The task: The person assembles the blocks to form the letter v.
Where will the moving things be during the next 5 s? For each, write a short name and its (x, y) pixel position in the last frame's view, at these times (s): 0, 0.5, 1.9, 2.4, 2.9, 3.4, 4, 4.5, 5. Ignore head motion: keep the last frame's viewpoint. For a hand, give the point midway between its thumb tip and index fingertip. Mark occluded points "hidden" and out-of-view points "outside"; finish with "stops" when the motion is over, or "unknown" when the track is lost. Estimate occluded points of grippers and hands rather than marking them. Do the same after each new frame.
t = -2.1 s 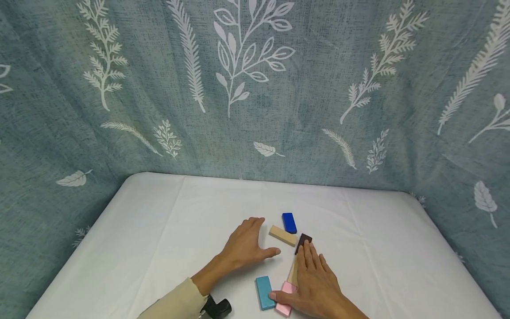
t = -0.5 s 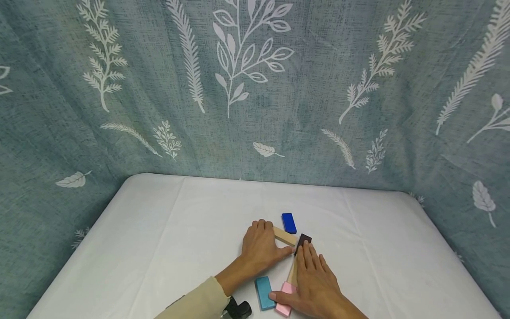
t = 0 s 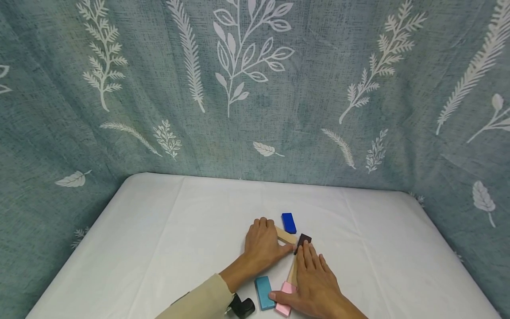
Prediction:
plain wooden block: (284, 237) (285, 237) (283, 234) (278, 231) (269, 235) (265, 241) (261, 250) (259, 255) (259, 258)
left hand: (287, 233) (288, 231) (287, 231) (283, 228) (275, 231) (272, 237) (269, 246) (268, 250) (267, 254)

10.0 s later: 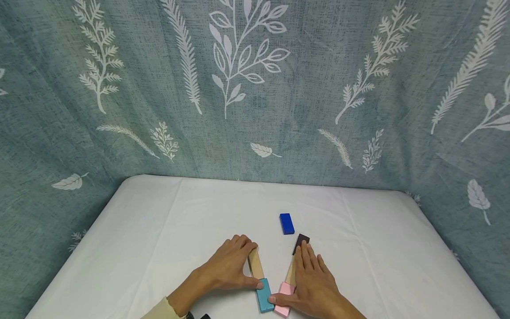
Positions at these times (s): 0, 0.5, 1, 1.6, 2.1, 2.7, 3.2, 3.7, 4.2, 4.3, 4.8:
left hand: (266, 260) (267, 247) (268, 234) (275, 224) (280, 221) (284, 216) (289, 215) (290, 214) (291, 216) stops

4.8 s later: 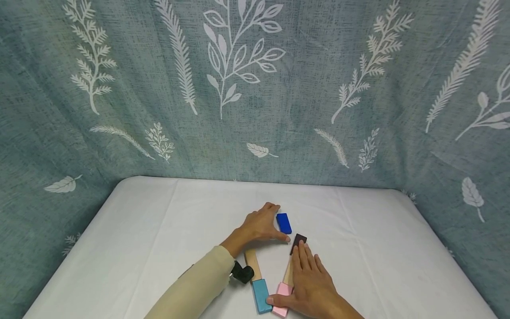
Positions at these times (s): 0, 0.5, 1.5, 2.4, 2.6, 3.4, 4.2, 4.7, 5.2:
dark blue block: (284, 223) (284, 223) hidden (282, 223) (281, 222) (267, 220) (257, 221) (254, 224) (251, 230)

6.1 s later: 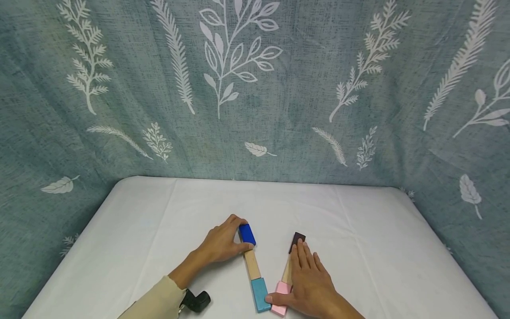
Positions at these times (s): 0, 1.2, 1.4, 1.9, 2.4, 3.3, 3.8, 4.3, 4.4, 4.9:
left hand: (257, 231) (255, 233) (255, 233) (256, 231) (264, 253) unknown

